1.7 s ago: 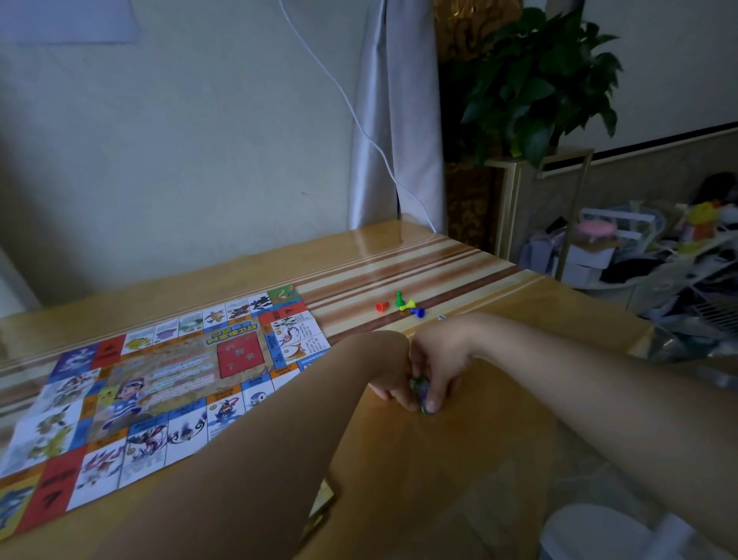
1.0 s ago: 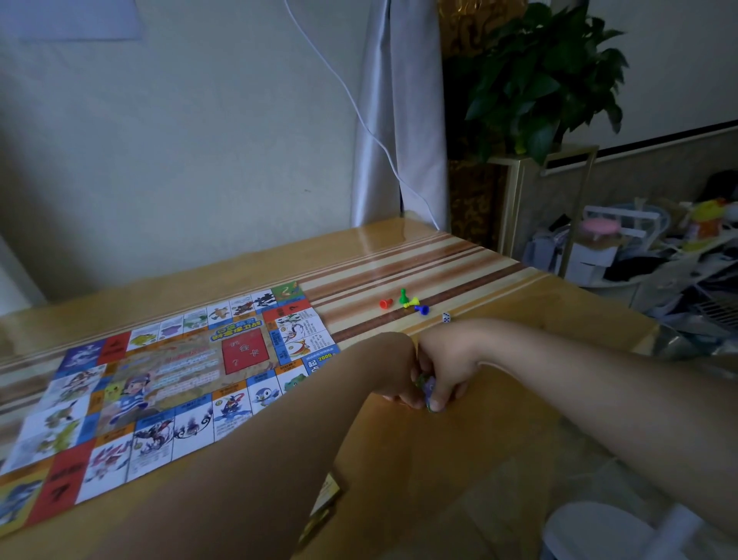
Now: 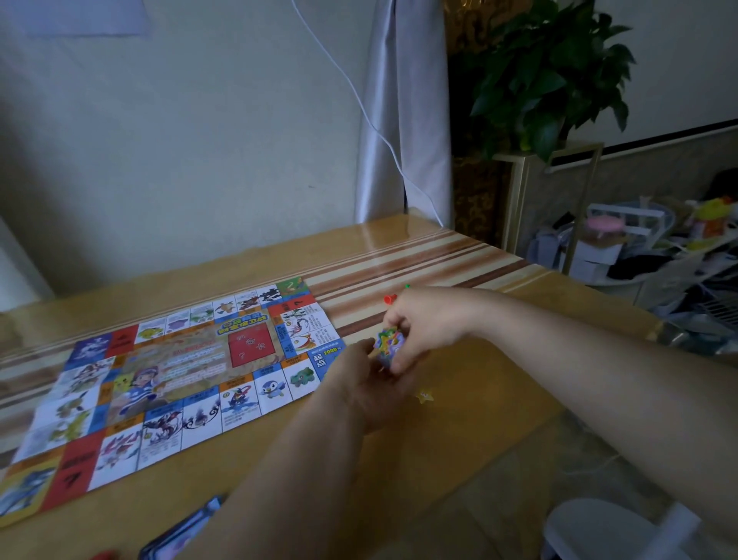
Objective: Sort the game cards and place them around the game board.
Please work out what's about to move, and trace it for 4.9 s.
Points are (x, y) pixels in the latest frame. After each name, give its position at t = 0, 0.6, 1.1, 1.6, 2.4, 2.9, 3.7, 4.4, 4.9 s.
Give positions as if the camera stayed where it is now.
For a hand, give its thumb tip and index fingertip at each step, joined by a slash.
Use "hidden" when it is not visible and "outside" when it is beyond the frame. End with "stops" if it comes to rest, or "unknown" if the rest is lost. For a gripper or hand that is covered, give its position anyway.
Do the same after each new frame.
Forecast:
handful of colored star tokens: (389, 345) (354, 371) (330, 385) (286, 420) (258, 446) (278, 436) (278, 438) (340, 454) (371, 417)
yellow star token: (424, 396) (418, 398) (413, 399) (407, 403) (389, 450) (389, 450) (389, 450) (389, 450) hidden
left hand: (387, 338)/(417, 340) (350, 344)/(363, 335) (338, 358)/(341, 348) (289, 383)/(322, 365) (240, 403)/(272, 388) (265, 409)/(302, 396) (267, 415)/(305, 390) (366, 420)/(368, 415) (385, 393)/(385, 389)
right hand: (388, 374)/(389, 354) (417, 401)/(409, 385) (421, 403)/(413, 388) (411, 401)/(407, 393) (267, 408)/(272, 391) (269, 443)/(255, 431) (273, 396)/(261, 393) (335, 415)/(334, 405) (378, 392)/(381, 390)

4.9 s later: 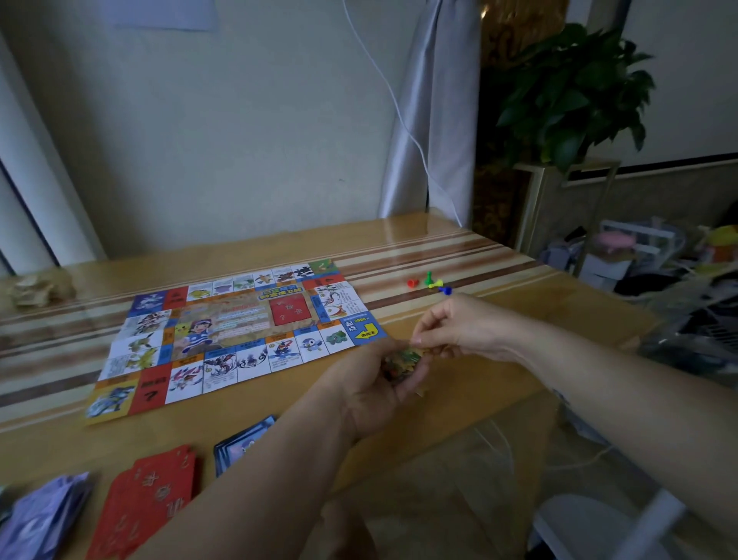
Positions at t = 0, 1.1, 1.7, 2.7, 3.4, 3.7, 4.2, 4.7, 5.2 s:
handful of colored star tokens: (402, 364) (353, 346) (348, 350) (342, 348) (340, 347) (359, 357) (403, 387) (379, 378) (368, 377)
yellow star token: hidden (413, 390) (416, 392) (423, 397) (444, 379) (452, 371) stops
green star token: hidden (363, 329) (358, 335) (351, 330) (350, 329) (368, 342) (417, 358) (421, 335) (401, 387)
left hand: (416, 344)/(414, 343) (365, 331)/(377, 323) (359, 336)/(371, 325) (351, 333)/(365, 321) (350, 332)/(363, 322) (370, 344)/(382, 335) (421, 364)/(431, 356) (393, 363)/(406, 351) (386, 358)/(386, 351)
right hand: (408, 346)/(411, 344) (410, 398)/(410, 383) (410, 398)/(416, 381) (409, 390)/(412, 383) (439, 377)/(433, 381) (441, 353)/(432, 355) (416, 365)/(414, 352) (414, 329)/(416, 324) (376, 328)/(382, 338)

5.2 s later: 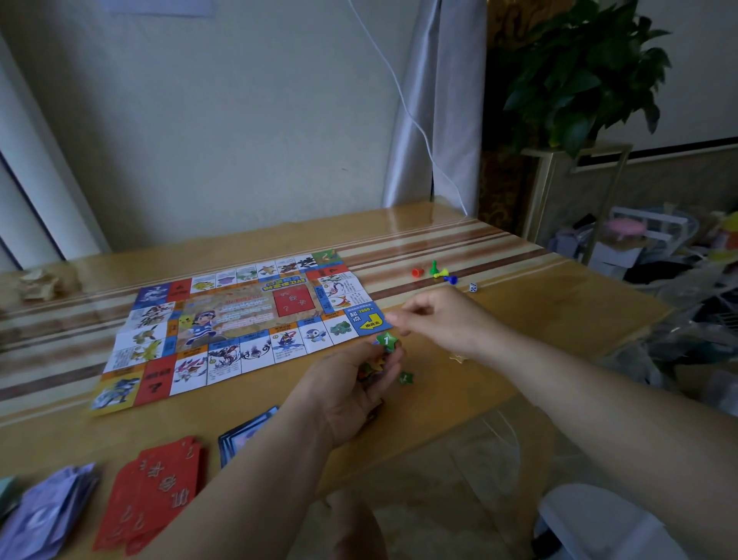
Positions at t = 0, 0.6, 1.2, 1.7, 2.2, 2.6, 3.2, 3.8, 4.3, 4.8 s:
handful of colored star tokens: (372, 367) (356, 369) (377, 369) (374, 366) (346, 359) (372, 370) (417, 355) (412, 362) (399, 363) (397, 362)
green star token: (387, 341) (395, 360) (403, 379) (403, 379) (403, 379) hidden hidden hidden hidden hidden
purple star token: hidden (368, 343) (414, 335) (427, 367) stops
green star token: hidden hidden (391, 341) (392, 340) (400, 343) (402, 379) stops
red star token: hidden hidden hidden hidden hidden (391, 346) (485, 341) hidden hidden hidden
left hand: (390, 348)/(390, 341) (372, 349)/(377, 345) (394, 348)/(394, 341) (392, 339)/(391, 341) (358, 345)/(375, 338) (390, 354)/(405, 341) (428, 352)/(445, 331) (431, 338)/(437, 336) (414, 355)/(428, 336) (413, 351)/(425, 334)
right hand: (380, 319)/(386, 328) (388, 369)/(389, 359) (396, 327)/(405, 334) (393, 309)/(398, 328) (390, 335)/(393, 336) (380, 329)/(388, 340) (475, 337)/(479, 334) (422, 347)/(421, 337) (448, 351)/(451, 343) (413, 328)/(416, 328)

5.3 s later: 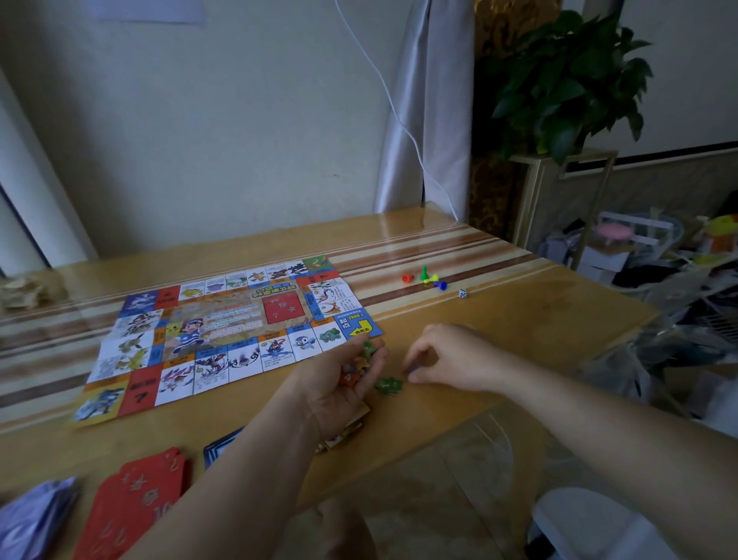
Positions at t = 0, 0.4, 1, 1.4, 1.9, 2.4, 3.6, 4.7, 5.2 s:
handful of colored star tokens: (355, 367) (366, 376) (334, 370) (359, 378) (354, 375) (356, 370) (381, 374) (376, 382) (357, 379)
purple star token: (417, 358) (422, 372) (422, 372) (422, 372) (422, 372) (422, 372) (422, 372) hidden hidden
green star token: (369, 349) (384, 354) (387, 382) stops
red star token: hidden hidden hidden (354, 385) (354, 377) (353, 349) hidden hidden hidden
yellow star token: hidden hidden hidden hidden hidden hidden (387, 352) hidden (447, 365)
purple star token: hidden hidden hidden hidden hidden hidden hidden (381, 369) (418, 364)
left hand: (374, 344)/(383, 341) (382, 364)/(395, 343) (351, 353)/(364, 345) (365, 344)/(388, 349) (351, 340)/(387, 340) (349, 338)/(380, 340) (391, 357)/(407, 345) (380, 359)/(406, 356) (358, 371)/(384, 355)
right hand: (400, 374)/(394, 365) (385, 341)/(379, 335) (380, 378)/(382, 371) (358, 356)/(357, 347) (354, 383)/(345, 367) (351, 353)/(352, 349) (386, 352)/(381, 343) (376, 370)/(375, 362) (410, 360)/(413, 353)

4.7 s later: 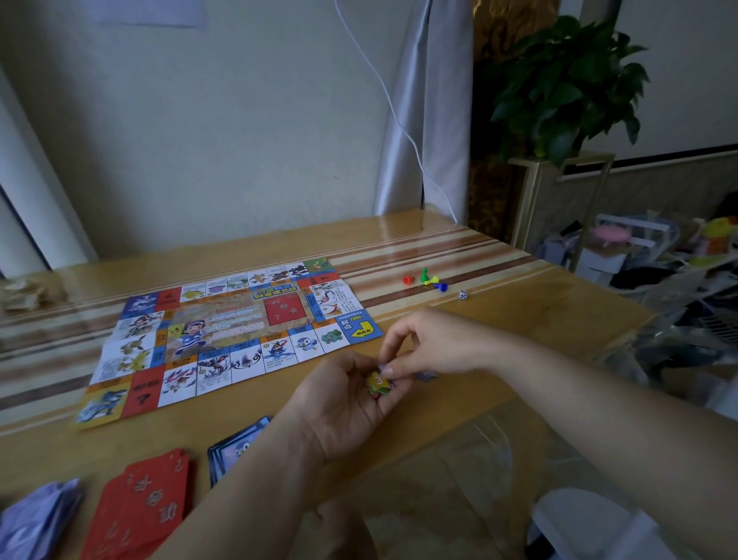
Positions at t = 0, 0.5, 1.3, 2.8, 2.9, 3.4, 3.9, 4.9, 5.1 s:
handful of colored star tokens: (378, 383) (360, 380) (385, 383) (338, 383) (324, 383) (355, 390) (388, 381) (395, 384) (399, 385)
purple star token: (384, 369) (421, 365) (427, 373) stops
yellow star token: hidden (362, 378) (394, 363) hidden hidden hidden (451, 363) stops
green star token: hidden hidden (390, 377) (378, 350) (389, 374) (392, 388) hidden hidden hidden
small stack of red star tokens: hidden hidden hidden (341, 380) (326, 380) (365, 370) (396, 364) (411, 358) (414, 359)
left hand: (382, 360)/(408, 357) (360, 372)/(386, 356) (391, 368)/(416, 354) (344, 379)/(367, 354) (333, 378)/(351, 353) (368, 370)/(387, 350) (397, 368)/(421, 348) (407, 369)/(419, 350) (417, 369)/(425, 351)
right hand: (379, 371)/(377, 363) (412, 361)/(415, 354) (391, 356)/(388, 354) (377, 356)/(374, 344) (386, 378)/(382, 364) (367, 361)/(360, 354) (397, 351)/(399, 349) (401, 354)/(398, 353) (405, 359)/(399, 355)

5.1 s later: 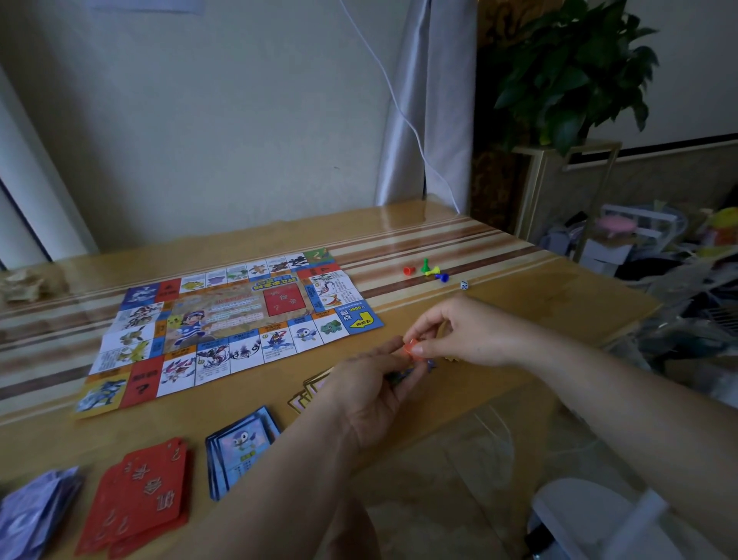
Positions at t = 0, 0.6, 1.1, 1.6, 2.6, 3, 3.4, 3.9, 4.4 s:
handful of colored star tokens: (398, 375) (406, 357) (411, 365) (392, 367) (392, 368) (396, 376) (373, 367) (382, 367) (375, 365)
small stack of red star tokens: (413, 349) (482, 334) (483, 337) (484, 340) hidden hidden hidden hidden hidden
yellow star token: hidden (412, 351) (414, 349) (449, 331) hidden hidden hidden hidden hidden
small stack of purple star tokens: hidden hidden hidden (397, 362) (400, 351) (410, 350) (424, 353) (422, 365) (422, 365)
left hand: (416, 359)/(425, 341) (407, 354)/(429, 331) (415, 357)/(434, 336) (397, 356)/(417, 338) (398, 354)/(416, 338) (412, 355)/(424, 345) (369, 361)/(391, 339) (382, 363)/(398, 338) (373, 367)/(394, 337)
right hand: (404, 349)/(398, 345) (474, 326)/(471, 324) (422, 327)/(410, 322) (439, 325)/(439, 320) (399, 344)/(393, 339) (401, 345)/(399, 346) (419, 351)/(419, 341) (385, 340)/(377, 331) (378, 358)/(370, 348)

